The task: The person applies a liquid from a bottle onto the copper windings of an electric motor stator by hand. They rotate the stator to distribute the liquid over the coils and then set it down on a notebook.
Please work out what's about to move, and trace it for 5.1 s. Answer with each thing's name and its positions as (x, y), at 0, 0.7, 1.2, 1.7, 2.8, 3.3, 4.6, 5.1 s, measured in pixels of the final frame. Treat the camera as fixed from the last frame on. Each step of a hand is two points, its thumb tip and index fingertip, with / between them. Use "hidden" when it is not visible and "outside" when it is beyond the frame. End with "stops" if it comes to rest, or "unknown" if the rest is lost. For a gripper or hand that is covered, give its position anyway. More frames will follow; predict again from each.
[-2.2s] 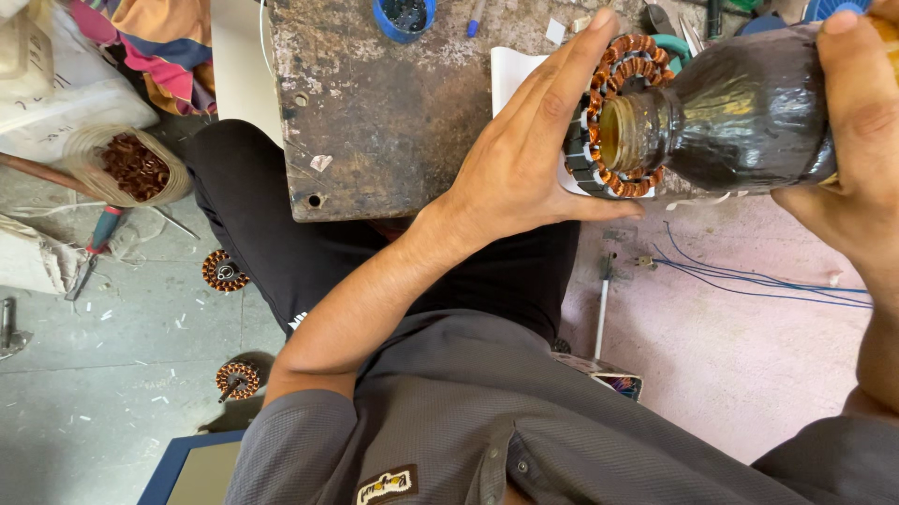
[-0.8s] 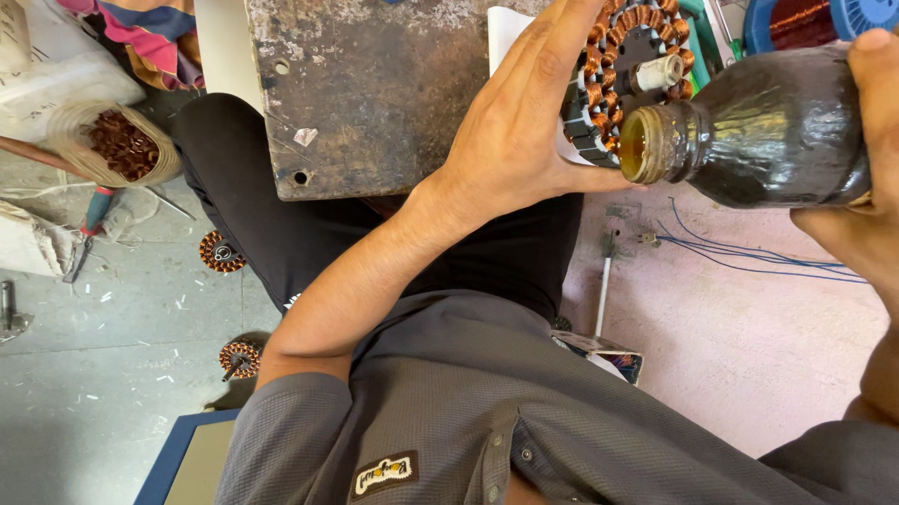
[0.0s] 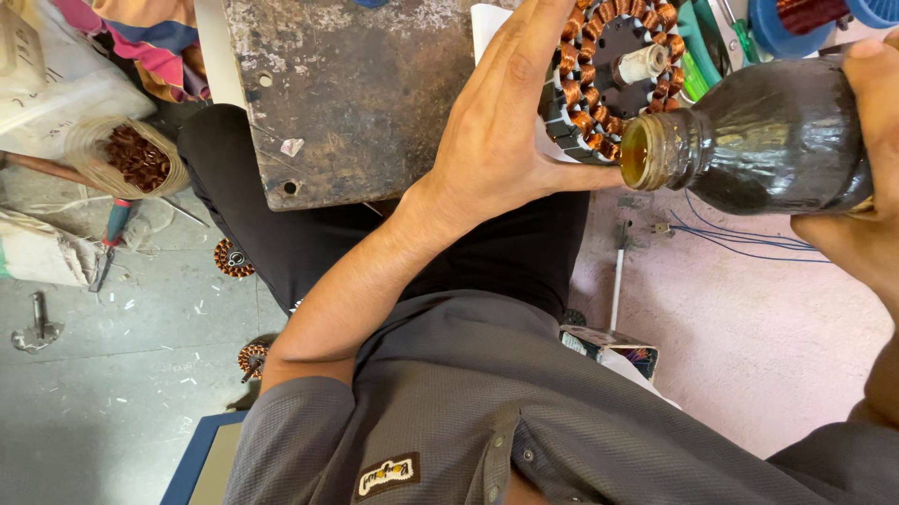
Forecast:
brown bottle with yellow label: (798, 136) (792, 135) (801, 153) (839, 119) (728, 126) (718, 120) (699, 135) (704, 138)
grey stator with bright copper coils and shaft: (612, 77) (618, 82) (614, 83) (626, 89) (653, 95) (645, 89) (641, 98) (641, 98)
left hand: (615, 175)/outside (616, 195)/(565, 13) (626, 193)/outside (629, 204)/outside (651, 187)/outside (628, 179)/(675, 20) (435, 103)/(422, 10) (444, 106)/(442, 43)
right hand: (785, 180)/(853, 59) (784, 196)/(850, 87) (786, 196)/(859, 81) (726, 161)/(869, 98) (656, 136)/(748, 130) (636, 135)/(735, 132) (689, 129)/(745, 125) (699, 135)/(753, 125)

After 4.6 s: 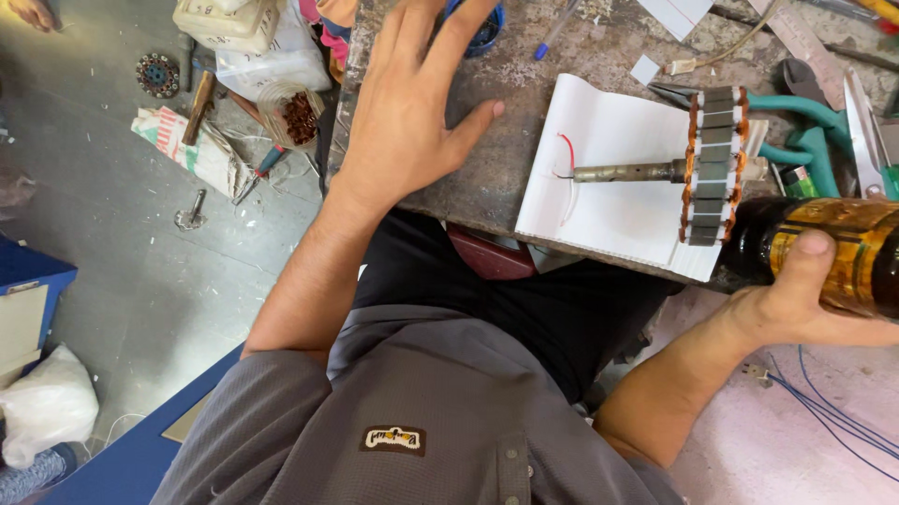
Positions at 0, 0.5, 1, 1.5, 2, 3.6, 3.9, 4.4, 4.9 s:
brown bottle with yellow label: (836, 252) (836, 257) (830, 257) (834, 252) (841, 254) (800, 249) (816, 251) (888, 255) (886, 250)
left hand: (485, 106)/(474, 11) (489, 108)/(486, 45) (497, 118)/(499, 53) (494, 145)/(522, 77) (496, 164)/(507, 145) (295, 143)/(436, 139) (304, 145)/(443, 163) (337, 147)/(472, 163) (579, 298)/(595, 257)
right hand: (816, 238)/outside (822, 246)/outside (813, 241)/outside (808, 237)/outside (806, 239)/outside (830, 236)/(844, 238) (844, 237)/(875, 237) (848, 242)/outside (843, 235)/outside

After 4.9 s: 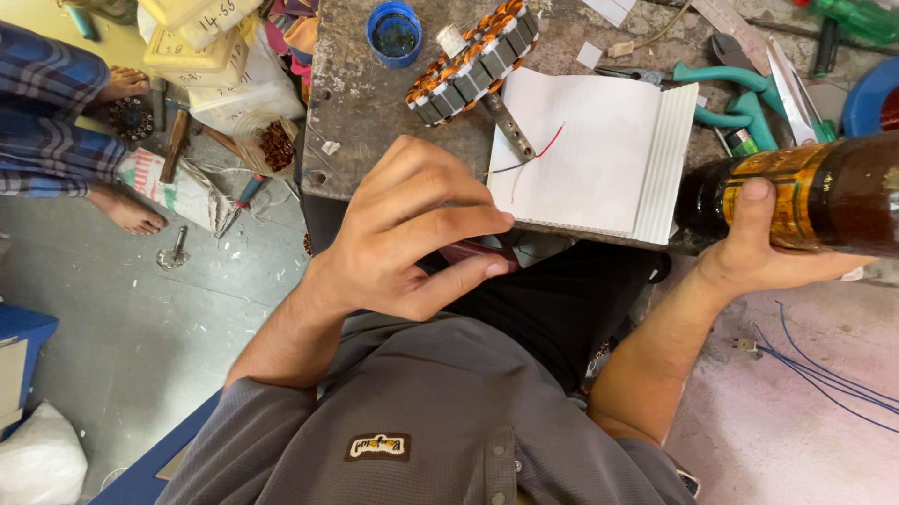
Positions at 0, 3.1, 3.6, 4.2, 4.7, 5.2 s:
brown bottle with yellow label: (804, 196) (840, 210) (843, 202) (864, 202) (858, 199) (833, 196)
teal stator with dark copper coils and lead wires: hidden hidden hidden (788, 140) (726, 109) (623, 136)
right hand: (763, 188)/outside (750, 207)/outside (745, 204)/(898, 214) (740, 203)/(890, 213) (713, 199)/(848, 208) (704, 197)/(838, 208)

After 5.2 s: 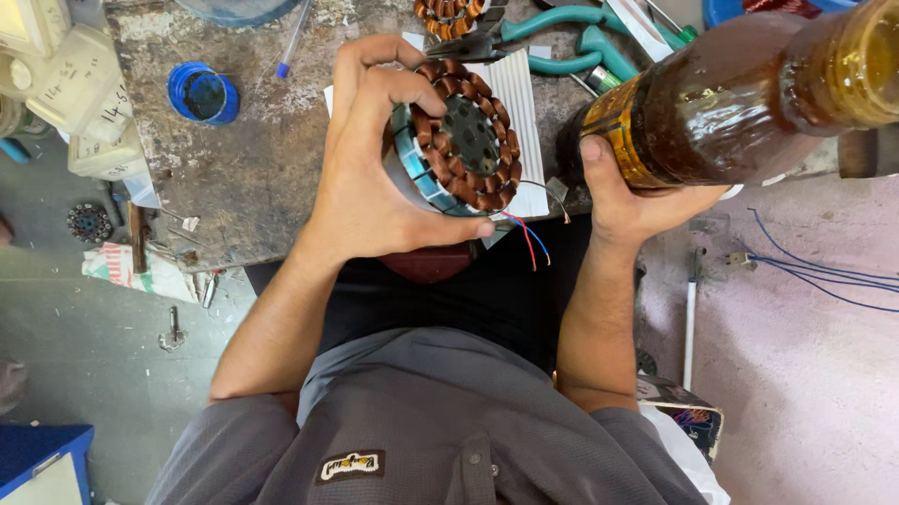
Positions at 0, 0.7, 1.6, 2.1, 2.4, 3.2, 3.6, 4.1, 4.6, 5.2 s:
brown bottle with yellow label: (716, 109) (683, 134) (682, 138) (671, 144) (675, 145) (672, 149) (671, 147) (676, 142) (716, 136) (628, 154)
teal stator with dark copper coils and lead wires: (457, 140) (419, 172) (435, 159) (437, 156) (441, 156) (437, 153) (436, 152) (435, 150) (448, 150) (451, 171)
left hand: (484, 217)/(427, 105) (405, 246)/(370, 144) (431, 262)/(439, 219) (437, 227)/(440, 209) (443, 226)/(440, 208) (440, 216)/(445, 201) (438, 218)/(440, 207) (435, 221)/(440, 208) (451, 231)/(439, 196) (444, 276)/(408, 193)
right hand: (596, 149)/(730, 118) (610, 151)/(746, 120) (607, 156)/(739, 124) (601, 162)/(719, 118) (603, 159)/(724, 117) (602, 159)/(721, 120) (600, 161)/(724, 122) (592, 161)/(730, 119) (576, 162)/(745, 148) (587, 144)/(768, 127)

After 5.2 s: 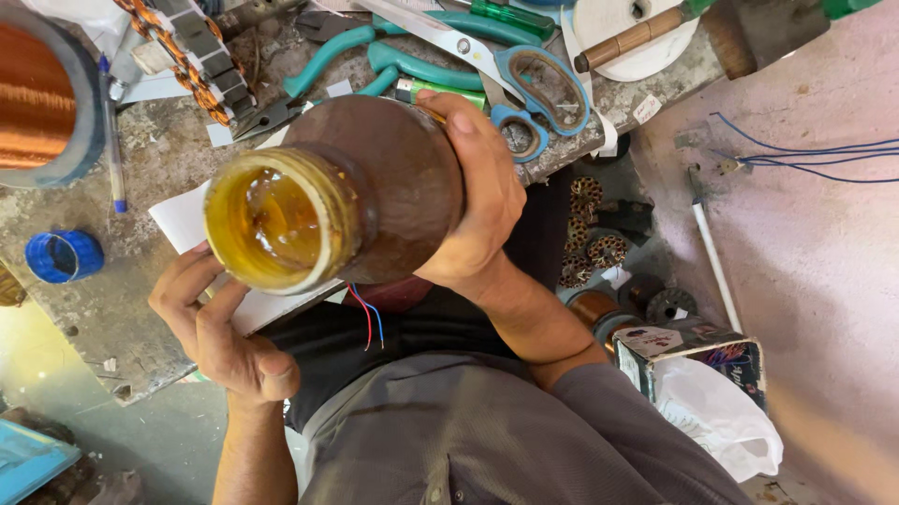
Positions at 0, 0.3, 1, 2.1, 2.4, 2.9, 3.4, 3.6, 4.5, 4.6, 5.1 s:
brown bottle with yellow label: (362, 189) (337, 178) (468, 147) (503, 114) (474, 106) (475, 80) (415, 190) (413, 189) (376, 207) (376, 207) (381, 189)
teal stator with dark copper coils and lead wires: (277, 239) (282, 248) (282, 248) (282, 248) (282, 244) (268, 248) (273, 243) (255, 247) (257, 242) stops
left hand: (280, 353)/(245, 275) (281, 356)/(255, 273) (326, 300)/(199, 199) (148, 324)/(154, 278) (218, 275)/(136, 214) (268, 294)/(168, 236) (271, 294)/(170, 247) (258, 302)/(149, 257) (254, 298)/(142, 249) (254, 298)/(146, 249) (255, 295)/(151, 245)
right hand: (347, 183)/(462, 119) (327, 183)/(448, 127) (389, 176)/(542, 144) (433, 137)/(598, 93) (396, 155)/(542, 101) (400, 174)/(478, 62) (425, 183)/(386, 152) (438, 173)/(389, 145) (394, 190)/(325, 170) (396, 190)/(327, 173) (414, 183)/(340, 159)

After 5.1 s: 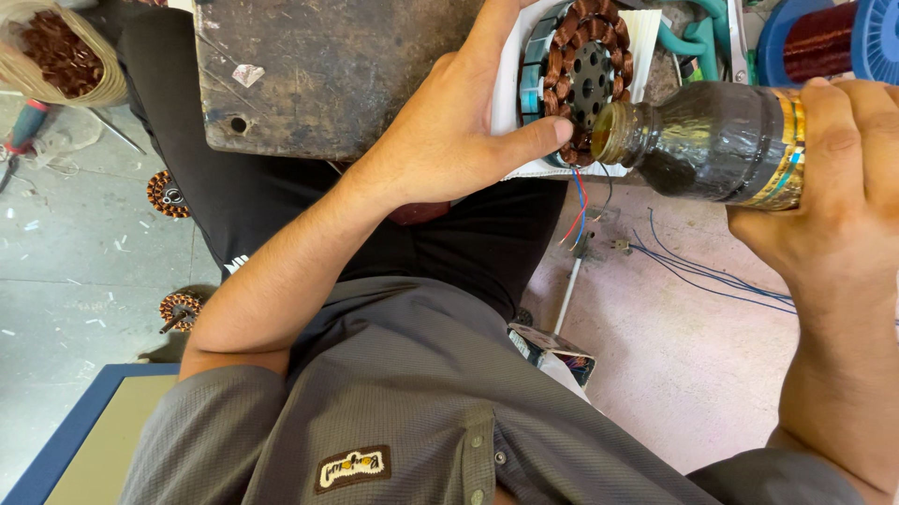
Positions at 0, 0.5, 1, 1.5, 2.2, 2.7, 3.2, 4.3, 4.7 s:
brown bottle with yellow label: (751, 144) (759, 144) (751, 150) (751, 146) (766, 135) (768, 132) (772, 110) (776, 88) (785, 88)
right hand: (781, 160)/(816, 111) (787, 157)/(820, 111) (799, 151)/(823, 111) (804, 153)/(822, 114) (809, 145)/(832, 104) (811, 148)/(834, 105) (814, 125)/(840, 80) (805, 103)/(849, 57) (794, 114)/(844, 67)

